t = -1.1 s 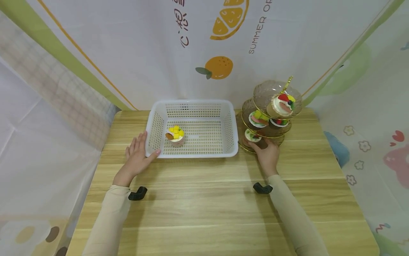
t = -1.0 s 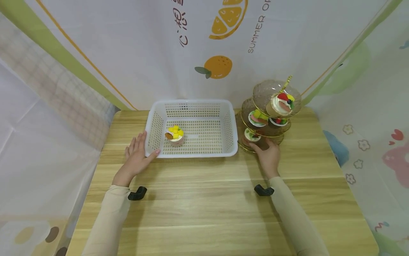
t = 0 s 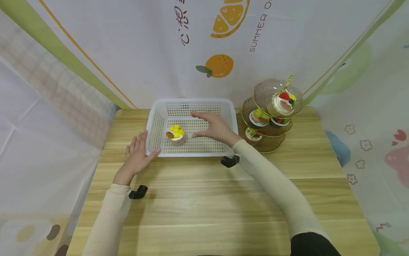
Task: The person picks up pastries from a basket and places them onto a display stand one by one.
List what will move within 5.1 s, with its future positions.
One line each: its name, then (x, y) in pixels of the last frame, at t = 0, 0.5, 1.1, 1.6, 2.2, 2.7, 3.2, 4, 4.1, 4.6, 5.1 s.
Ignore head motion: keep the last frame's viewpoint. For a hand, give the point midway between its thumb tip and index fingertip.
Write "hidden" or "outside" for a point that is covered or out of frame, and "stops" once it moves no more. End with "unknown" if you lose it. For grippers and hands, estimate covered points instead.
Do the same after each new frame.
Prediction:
cupcake with yellow fruit topping: (176, 135) (176, 135) (176, 135) (177, 134) (183, 121) (197, 122) (248, 144) (286, 147) (286, 145) (280, 140) (277, 136)
right hand: (189, 125) (175, 128) (174, 132) (175, 132) (181, 120) (197, 121) (249, 144) (289, 148) (288, 146) (281, 138) (278, 134)

